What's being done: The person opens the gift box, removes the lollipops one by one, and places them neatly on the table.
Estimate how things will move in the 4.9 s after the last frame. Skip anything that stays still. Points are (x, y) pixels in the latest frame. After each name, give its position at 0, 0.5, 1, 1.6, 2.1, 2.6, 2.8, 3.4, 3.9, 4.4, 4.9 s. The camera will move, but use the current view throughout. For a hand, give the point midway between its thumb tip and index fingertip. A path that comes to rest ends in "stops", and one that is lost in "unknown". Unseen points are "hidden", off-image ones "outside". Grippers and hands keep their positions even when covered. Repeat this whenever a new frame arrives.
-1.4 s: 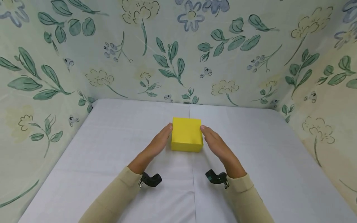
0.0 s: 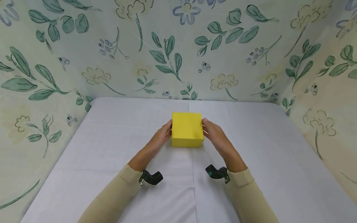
yellow gift box lid: (187, 126) (187, 122) (174, 116) (157, 118) (146, 118) (141, 125) (140, 127) (139, 129) stops
left hand: (174, 119) (172, 114) (157, 108) (138, 108) (127, 114) (123, 128) (122, 129) (121, 133) (121, 136) (124, 132) (148, 124)
right hand: (205, 118) (207, 115) (198, 106) (178, 105) (165, 111) (157, 124) (157, 127) (154, 136) (154, 139) (158, 136) (169, 127)

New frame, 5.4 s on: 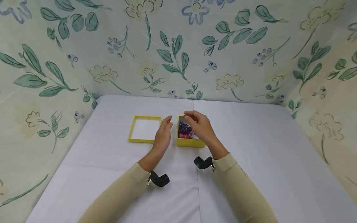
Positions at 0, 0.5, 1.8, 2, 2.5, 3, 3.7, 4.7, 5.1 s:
purple lollipop: hidden hidden hidden hidden (184, 119) (187, 114) (200, 112) (213, 116) (213, 120)
left hand: (174, 119) (180, 120) stops
right hand: (187, 115) (186, 117) (184, 124) (183, 124) (184, 121) (188, 116) (200, 113) (214, 119) (214, 122)

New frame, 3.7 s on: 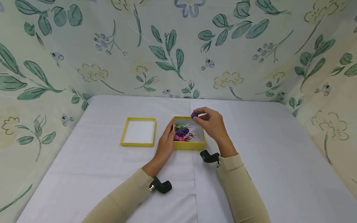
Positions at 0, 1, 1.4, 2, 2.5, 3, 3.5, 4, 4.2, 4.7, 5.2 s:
purple lollipop: (195, 115) (209, 119) (210, 123) stops
right hand: (197, 115) (211, 120) (212, 123) (211, 125) (212, 124) (213, 124) (212, 121) (205, 117) (201, 118) (186, 125) (182, 132)

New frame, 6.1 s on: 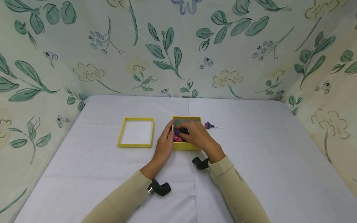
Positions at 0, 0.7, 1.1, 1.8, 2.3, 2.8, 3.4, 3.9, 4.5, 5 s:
purple lollipop: (177, 132) (185, 122) (197, 117) (209, 123) (210, 127) (210, 130) (209, 132) stops
right hand: (180, 132) (187, 122) (199, 118) (212, 123) (212, 127) (212, 130) (211, 132) (211, 131) (211, 127) (205, 126)

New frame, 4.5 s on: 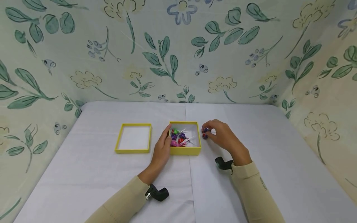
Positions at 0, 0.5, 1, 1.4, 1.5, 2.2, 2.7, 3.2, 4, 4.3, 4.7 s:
right hand: (207, 132) (201, 130) (188, 133) (180, 140) (180, 141) (178, 146) (179, 147) (179, 146) (177, 146) (178, 143) (181, 138)

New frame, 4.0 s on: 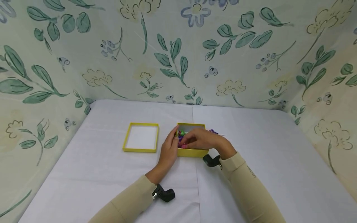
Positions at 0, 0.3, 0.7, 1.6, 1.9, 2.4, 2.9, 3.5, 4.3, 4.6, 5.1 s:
pink lollipop: (184, 146) (186, 144) (188, 140) (209, 135) (212, 138) (215, 142) (215, 145) stops
right hand: (186, 147) (187, 144) (190, 140) (211, 136) (214, 138) (217, 144) (217, 146) (217, 146) (217, 146) (216, 142) (204, 136)

